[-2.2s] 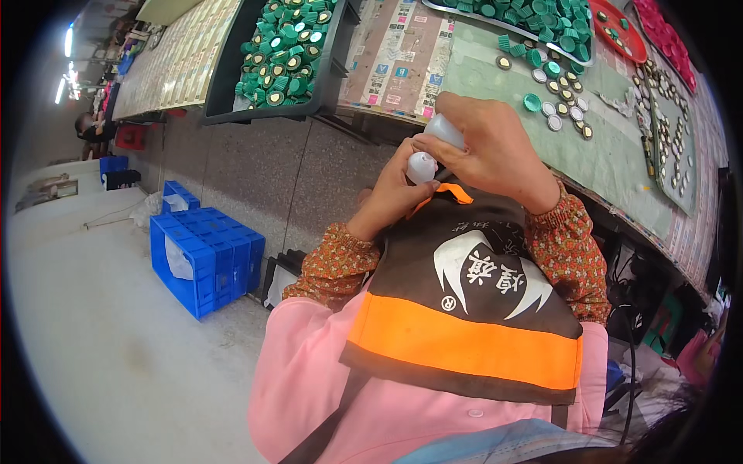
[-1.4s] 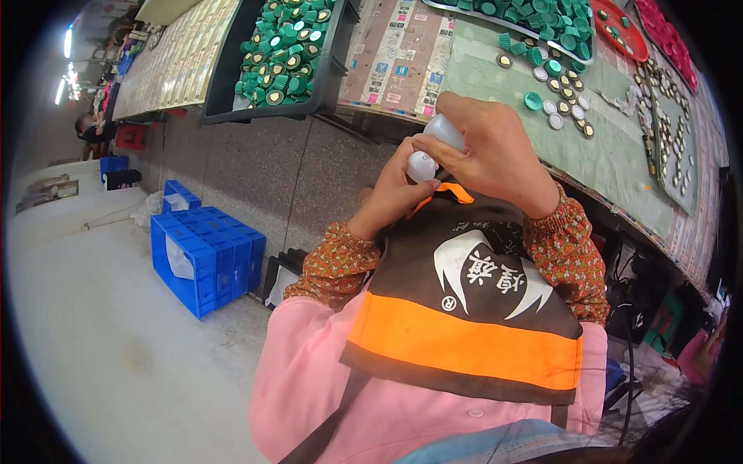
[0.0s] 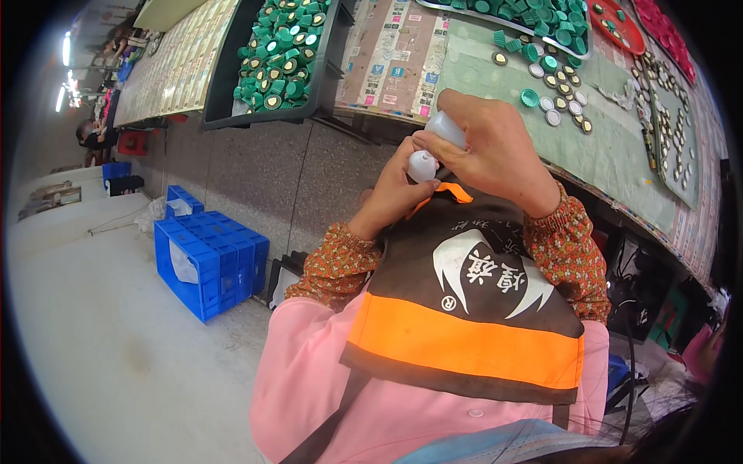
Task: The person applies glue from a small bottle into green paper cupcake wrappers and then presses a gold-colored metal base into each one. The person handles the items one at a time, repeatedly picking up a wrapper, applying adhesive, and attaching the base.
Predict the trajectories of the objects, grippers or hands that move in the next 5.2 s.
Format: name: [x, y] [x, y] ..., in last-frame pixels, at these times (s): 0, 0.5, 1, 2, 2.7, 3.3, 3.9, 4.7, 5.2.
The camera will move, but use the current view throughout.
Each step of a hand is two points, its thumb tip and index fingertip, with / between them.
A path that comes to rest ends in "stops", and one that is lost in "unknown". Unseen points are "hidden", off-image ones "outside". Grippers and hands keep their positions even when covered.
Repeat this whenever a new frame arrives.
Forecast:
small white glue bottle: [421, 166] [423, 159] [400, 135] [350, 141] [325, 156] [326, 157] [325, 155] [334, 154] [418, 132]
white refill bottle with white tip: [446, 130] [455, 120] [461, 72] outside outside hidden hidden hidden hidden
left hand: [439, 186]/[437, 149] [439, 180]/[434, 150] [422, 155]/[409, 127] [378, 158]/[361, 130] [357, 165]/[334, 137] [359, 165]/[335, 136] [358, 162]/[336, 136] [366, 167]/[343, 140] [445, 162]/[435, 120]
right hand: [424, 137]/[457, 125] [433, 126]/[463, 118] [472, 64]/[456, 78] outside outside outside outside [409, 25]/[401, 17] [606, 121]/[608, 119]

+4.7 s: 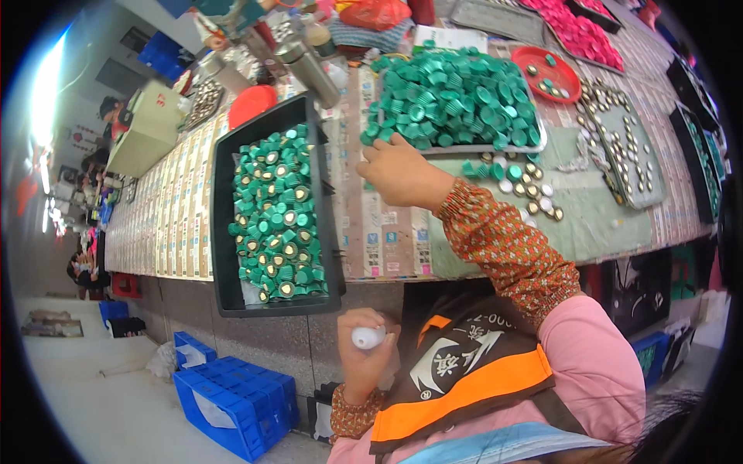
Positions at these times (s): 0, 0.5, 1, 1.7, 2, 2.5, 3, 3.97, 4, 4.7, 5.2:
small white glue bottle: [368, 338] [434, 307] [502, 286] [531, 273] [531, 277] [533, 284] stops
yellow-tipped nozzle cap: hidden hidden [614, 221] [572, 255] [555, 265] [555, 276] [557, 272] [560, 274] [561, 272] [556, 275] [555, 267]
left hand: [397, 338]/[373, 325] [459, 318]/[444, 293] [513, 302]/[514, 276] [542, 291]/[539, 265] [541, 293]/[537, 268] [538, 301]/[538, 274] stops
right hand: [384, 182]/[375, 175] [572, 206]/[573, 203] [616, 231]/[620, 218] [574, 262]/[572, 251] [558, 273]/[555, 262] [555, 284]/[559, 273] [559, 278]/[568, 268] [551, 275]/[563, 271] [549, 273]/[563, 271] [547, 277]/[559, 272] [552, 276]/[558, 264]

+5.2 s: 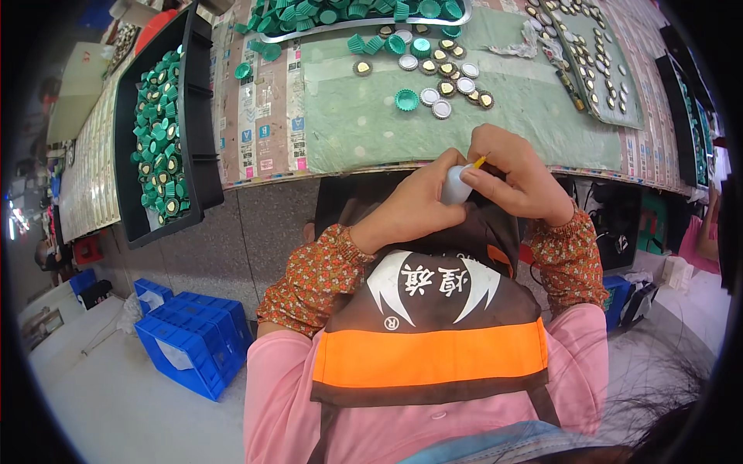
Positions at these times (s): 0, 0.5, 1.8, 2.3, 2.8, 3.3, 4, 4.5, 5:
small white glue bottle: [455, 186] [447, 181] [377, 144] [391, 154] [389, 148] [368, 159] [297, 223] [291, 236] [293, 237]
yellow-tipped nozzle cap: [475, 165] [471, 169] [370, 135] [385, 130] [384, 120] [360, 135] [282, 213] [280, 229] hidden
black and yellow utility knife: [571, 90] [571, 90] [571, 90] [571, 90] [571, 90] [562, 80] [299, 200] hidden hidden
left hand: [463, 211]/[463, 174] [459, 199]/[451, 166] [402, 161]/[387, 130] [397, 168]/[395, 139] [395, 160]/[391, 133] [374, 172]/[369, 145] [303, 229]/[293, 215] [298, 241]/[286, 231] [301, 243]/[289, 233]
right hand: [468, 177]/[480, 163] [453, 168]/[474, 171] [560, 49]/[570, 49] [546, 36]/[557, 45] [503, 65]/[508, 53] [564, 93]/[568, 89] [283, 187]/[299, 207] [271, 208]/[283, 201] [270, 213]/[282, 202]

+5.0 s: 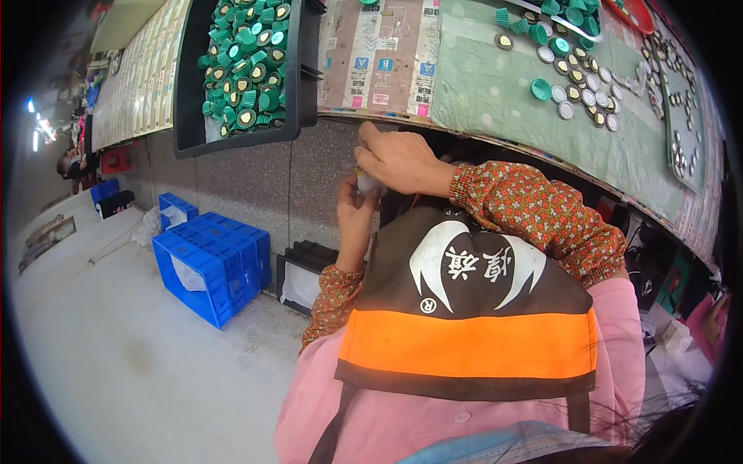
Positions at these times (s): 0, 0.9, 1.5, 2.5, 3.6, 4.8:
small white glue bottle: [368, 182] [371, 182] [472, 137] [609, 131] [630, 134] [623, 140]
yellow-tipped nozzle cap: hidden hidden [459, 114] [621, 114] [651, 127] [635, 123]
left hand: [376, 190]/[364, 177] [377, 190]/[366, 175] [477, 153]/[473, 120] [531, 72]/[550, 55] outside [443, 39]/[442, 28]
right hand: [362, 152]/[373, 143] [359, 154]/[373, 145] [656, 143]/[662, 129] [607, 128]/[602, 107] [631, 128]/[628, 115] [618, 137]/[613, 121]

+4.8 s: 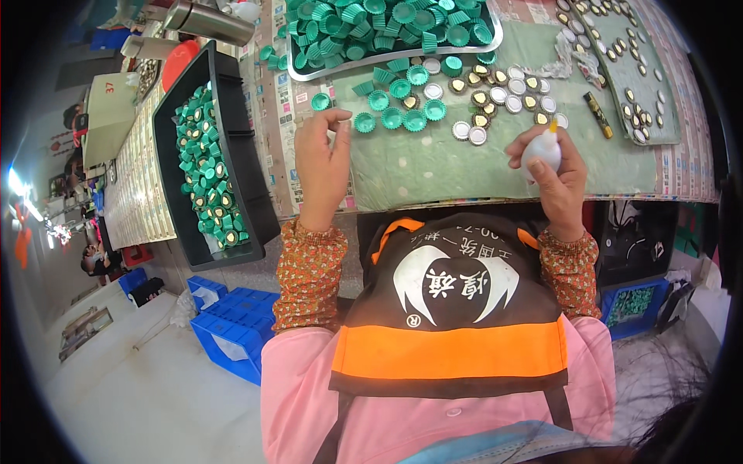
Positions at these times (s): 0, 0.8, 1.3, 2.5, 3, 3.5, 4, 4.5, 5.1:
small white glue bottle: [541, 155] [490, 175] [506, 189] [493, 218] [493, 219] [510, 207] [538, 170] [590, 139] [588, 113]
yellow-tipped nozzle cap: [551, 129] [478, 142] [479, 167] [459, 199] [460, 202] [473, 193] [529, 139] [583, 108] [575, 87]
green cupcake wrapper: [365, 122] [457, 192] [426, 179] [425, 187] [425, 189] [420, 192] [425, 190] [421, 170] [420, 171]
left hand: [347, 129]/[344, 117] [456, 204]/[460, 172] [426, 184]/[435, 158] [422, 188]/[437, 161] [422, 193]/[435, 166] [409, 185]/[442, 180] [434, 203]/[429, 170] [440, 186]/[437, 147] [433, 184]/[430, 149]
right hand: [530, 157]/[527, 138] [468, 189]/[478, 158] [493, 204]/[499, 165] [476, 225]/[485, 204] [475, 224]/[486, 205] [493, 212]/[503, 193] [530, 179]/[535, 149] [582, 140]/[592, 127] [586, 119]/[600, 105]

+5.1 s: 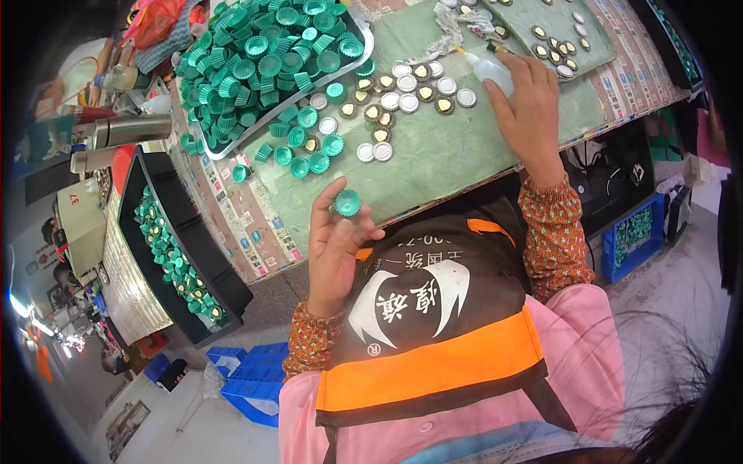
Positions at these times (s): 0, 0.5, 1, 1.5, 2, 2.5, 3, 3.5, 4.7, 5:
green cupcake wrapper: [347, 203] [357, 204] [366, 206] [370, 207] [371, 211] [374, 216] [378, 218] [381, 219] [386, 226] [385, 227]
round gold and brown base: [466, 97] [466, 105] [447, 154] [441, 162] [386, 212] [384, 218] [386, 220] [388, 222] [387, 231] [386, 231]
left hand: [350, 219]/[342, 182] [342, 213]/[349, 184] [354, 215]/[367, 186] [354, 215]/[371, 187] [366, 224]/[370, 190] [364, 224]/[374, 197] [372, 225]/[381, 197] [375, 228]/[383, 200] [388, 229]/[385, 213] [388, 233]/[383, 215]
right hand: [495, 82]/[503, 61] [474, 111]/[474, 100] [469, 151]/[463, 139] [455, 170]/[446, 151] [400, 226]/[396, 200] [395, 228]/[390, 207] [400, 231]/[394, 210] [402, 233]/[398, 212] [403, 231]/[405, 218] [396, 232]/[400, 222]

